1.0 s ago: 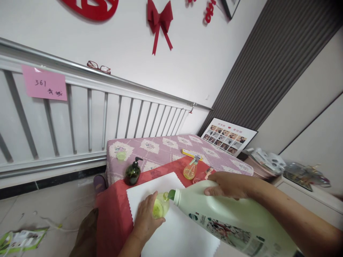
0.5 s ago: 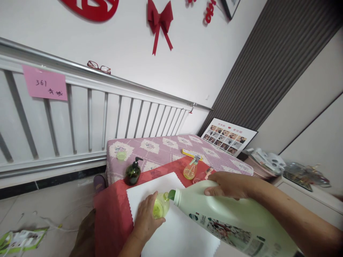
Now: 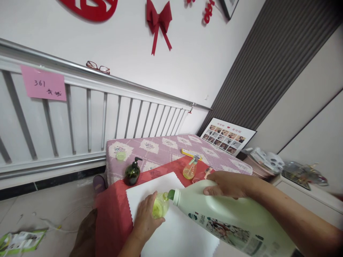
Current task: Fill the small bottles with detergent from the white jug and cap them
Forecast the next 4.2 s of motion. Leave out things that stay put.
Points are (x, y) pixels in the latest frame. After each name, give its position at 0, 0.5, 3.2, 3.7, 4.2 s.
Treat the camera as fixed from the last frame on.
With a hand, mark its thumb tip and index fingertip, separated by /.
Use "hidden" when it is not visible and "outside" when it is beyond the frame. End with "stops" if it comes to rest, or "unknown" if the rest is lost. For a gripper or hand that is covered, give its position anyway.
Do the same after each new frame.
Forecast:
large white detergent jug: (231, 221) (232, 224) (229, 219) (231, 222) (212, 204)

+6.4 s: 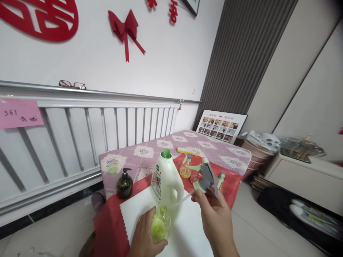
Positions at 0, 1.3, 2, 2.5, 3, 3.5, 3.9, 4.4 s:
small yellow-green bottle: (160, 225) (163, 226) (160, 230) (159, 232) (162, 235) (161, 230) stops
gray trigger spray head: (206, 177) (168, 202) (164, 208) (163, 207) (165, 208) stops
left hand: (158, 241)/(153, 208) (161, 246)/(159, 210) (159, 247)/(156, 212) (155, 228)/(154, 211) (162, 219)/(162, 212) (161, 220)/(163, 213) (161, 220)/(161, 213) (159, 229)/(159, 214)
right hand: (194, 187)/(199, 186) (164, 214)/(160, 205) (163, 221)/(158, 212) (162, 222)/(158, 212) (163, 223)/(160, 215) (166, 223)/(156, 210) (163, 222)/(157, 212) (163, 223)/(157, 212)

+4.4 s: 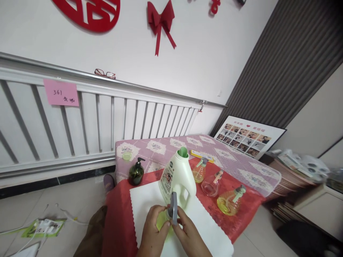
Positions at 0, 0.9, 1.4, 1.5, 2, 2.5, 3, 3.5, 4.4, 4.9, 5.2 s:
left hand: (165, 223)/(166, 210) (167, 223)/(169, 212) (167, 221)/(169, 210) (167, 221)/(169, 211) (164, 223)/(169, 209) (167, 221)/(168, 207) (166, 221)/(169, 211) (167, 219)/(169, 210) (166, 218)/(166, 208) (167, 218)/(168, 211) (168, 216)/(168, 208)
right hand: (171, 219)/(165, 207) (168, 216)/(165, 211) (168, 216)/(166, 213) (168, 216)/(166, 213) (168, 213)/(167, 212) (170, 215)/(167, 213) (169, 215)/(167, 213) (170, 214)/(166, 212) (167, 213)/(167, 211) (167, 213)/(170, 213) (169, 215)/(169, 208)

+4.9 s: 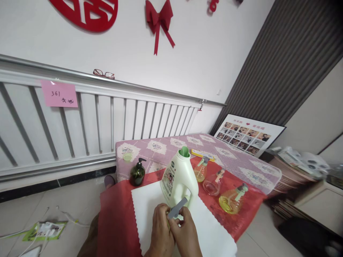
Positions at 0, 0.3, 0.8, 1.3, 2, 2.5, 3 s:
right hand: (170, 214)/(173, 214) (172, 215)/(171, 209) (173, 215)/(169, 209) (171, 215)/(168, 207) (171, 212)/(168, 211) (170, 208)/(169, 208) (172, 209)/(169, 206)

